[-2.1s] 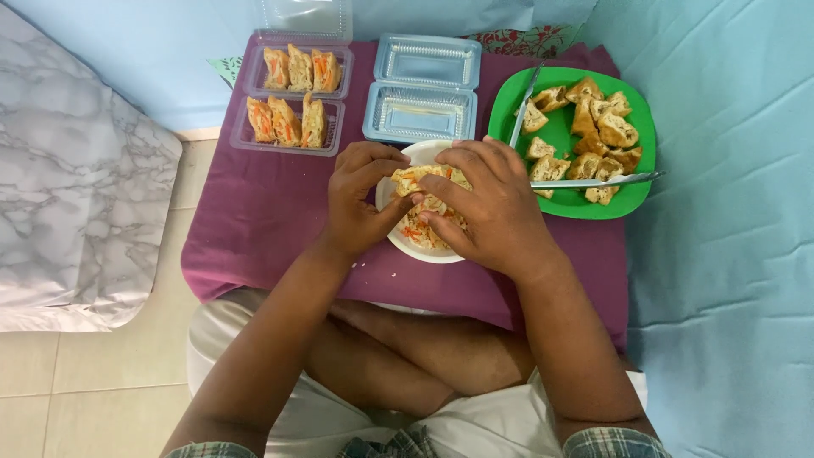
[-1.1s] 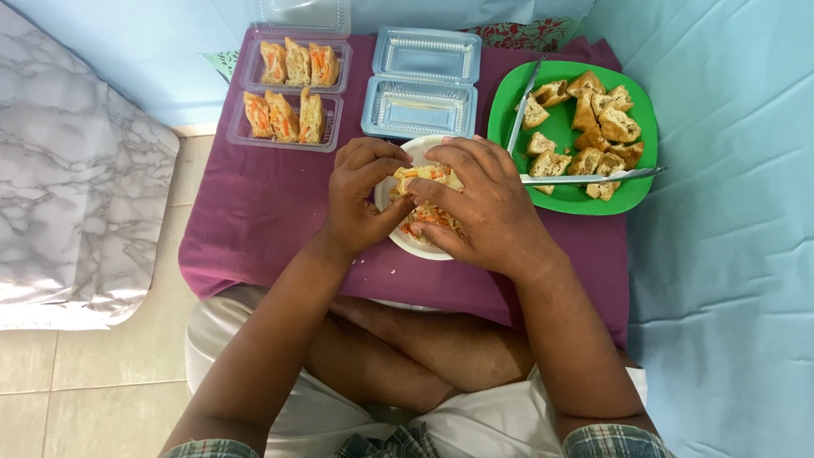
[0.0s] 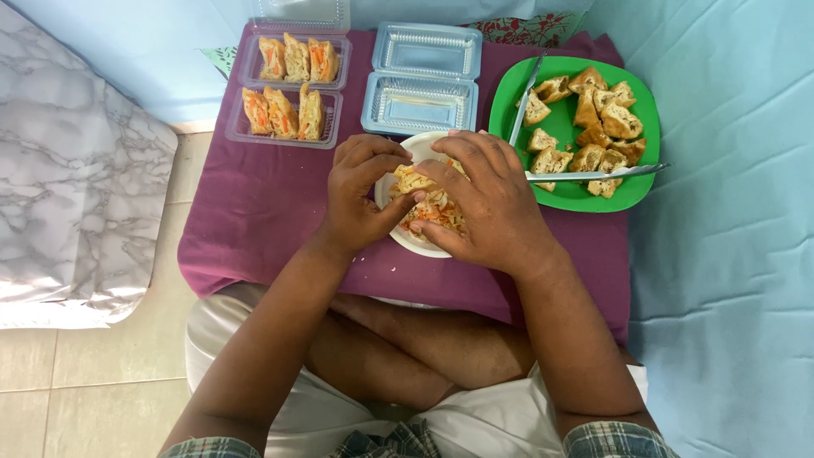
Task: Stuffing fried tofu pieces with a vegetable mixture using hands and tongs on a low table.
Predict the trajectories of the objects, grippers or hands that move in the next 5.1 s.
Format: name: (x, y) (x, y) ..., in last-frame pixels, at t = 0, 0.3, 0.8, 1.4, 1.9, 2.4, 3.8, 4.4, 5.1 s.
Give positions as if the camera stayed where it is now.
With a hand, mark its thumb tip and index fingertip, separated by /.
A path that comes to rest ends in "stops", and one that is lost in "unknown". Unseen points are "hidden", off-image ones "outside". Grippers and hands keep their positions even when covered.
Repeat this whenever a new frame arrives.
right hand: (413, 219)/(418, 166) (410, 220)/(416, 169) (412, 221)/(414, 173) (421, 207)/(442, 158) (420, 204)/(436, 161) (432, 192)/(445, 164) stops

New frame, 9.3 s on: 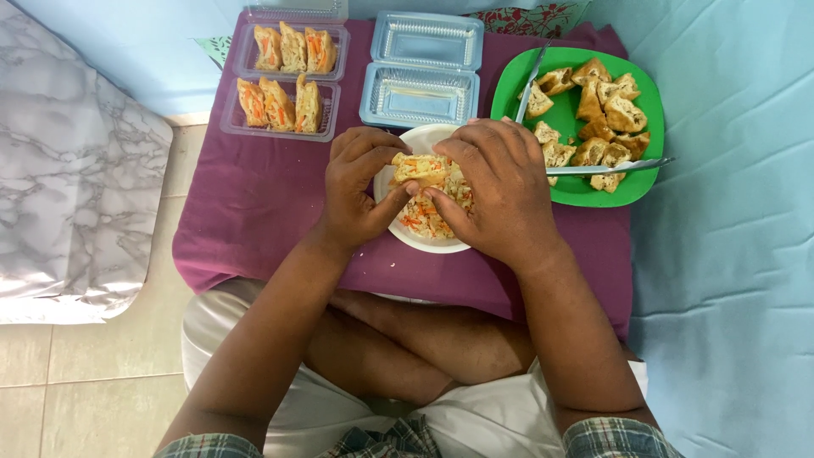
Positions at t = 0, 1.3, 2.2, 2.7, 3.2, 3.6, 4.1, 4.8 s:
right hand: (431, 186)/(438, 146) (436, 183)/(430, 164) (431, 183)/(430, 163) (433, 180)/(427, 167) (435, 181)/(427, 170) (433, 180)/(421, 168) (433, 180)/(421, 167) (436, 186)/(422, 177)

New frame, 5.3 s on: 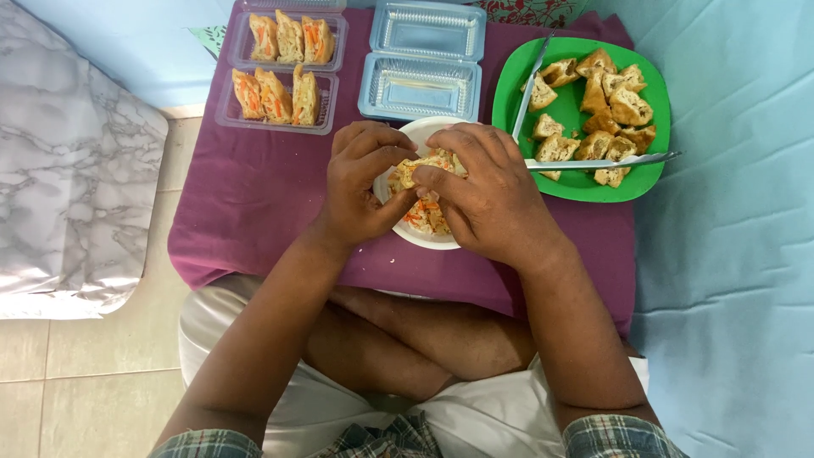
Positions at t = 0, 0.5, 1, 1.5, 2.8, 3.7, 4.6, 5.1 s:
right hand: (441, 184)/(424, 177) (433, 179)/(442, 144) (436, 179)/(437, 154) (432, 176)/(445, 155) (433, 177)/(448, 152) (431, 177)/(442, 157) (429, 180)/(444, 155) (431, 179)/(444, 163)

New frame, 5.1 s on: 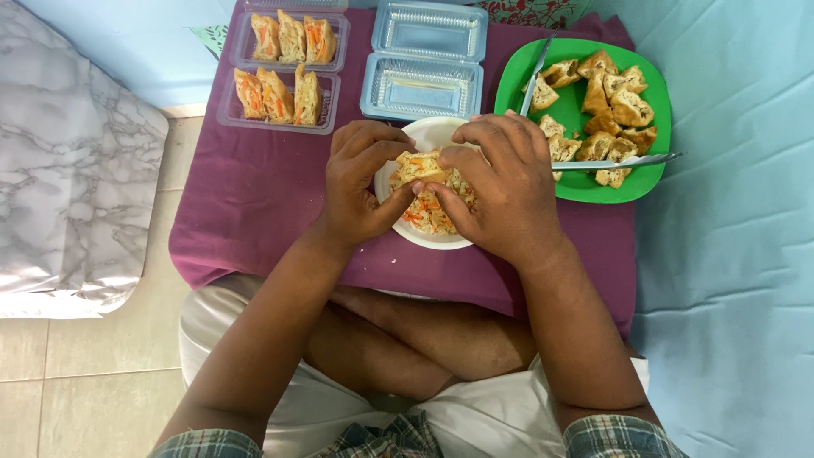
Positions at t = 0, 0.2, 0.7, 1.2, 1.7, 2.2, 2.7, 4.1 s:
left hand: (425, 180)/(418, 156) (426, 179)/(417, 156) (424, 180)/(417, 156) (424, 181)/(417, 157) (421, 182)/(411, 142) (415, 168)/(406, 138) (414, 170)/(411, 153) (410, 170)/(417, 161)
right hand: (430, 178)/(444, 161) (431, 177)/(443, 164) (431, 180)/(442, 162) (429, 186)/(437, 149) (431, 182)/(441, 151) (442, 176)/(451, 144) (440, 177)/(446, 148) (435, 179)/(442, 152)

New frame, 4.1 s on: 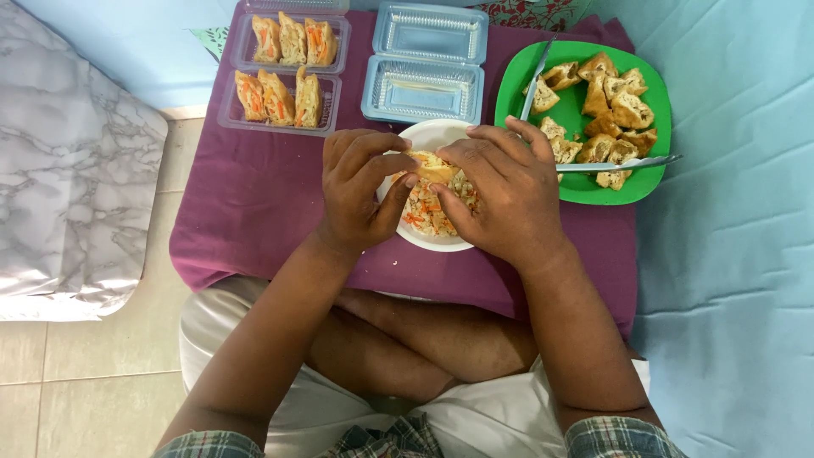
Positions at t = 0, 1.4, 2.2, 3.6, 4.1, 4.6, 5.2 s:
left hand: (411, 172)/(418, 164) (412, 169)/(414, 162) (419, 176)/(408, 144) (414, 175)/(406, 128) (415, 175)/(409, 140) (414, 168)/(424, 160) (412, 167)/(427, 158)

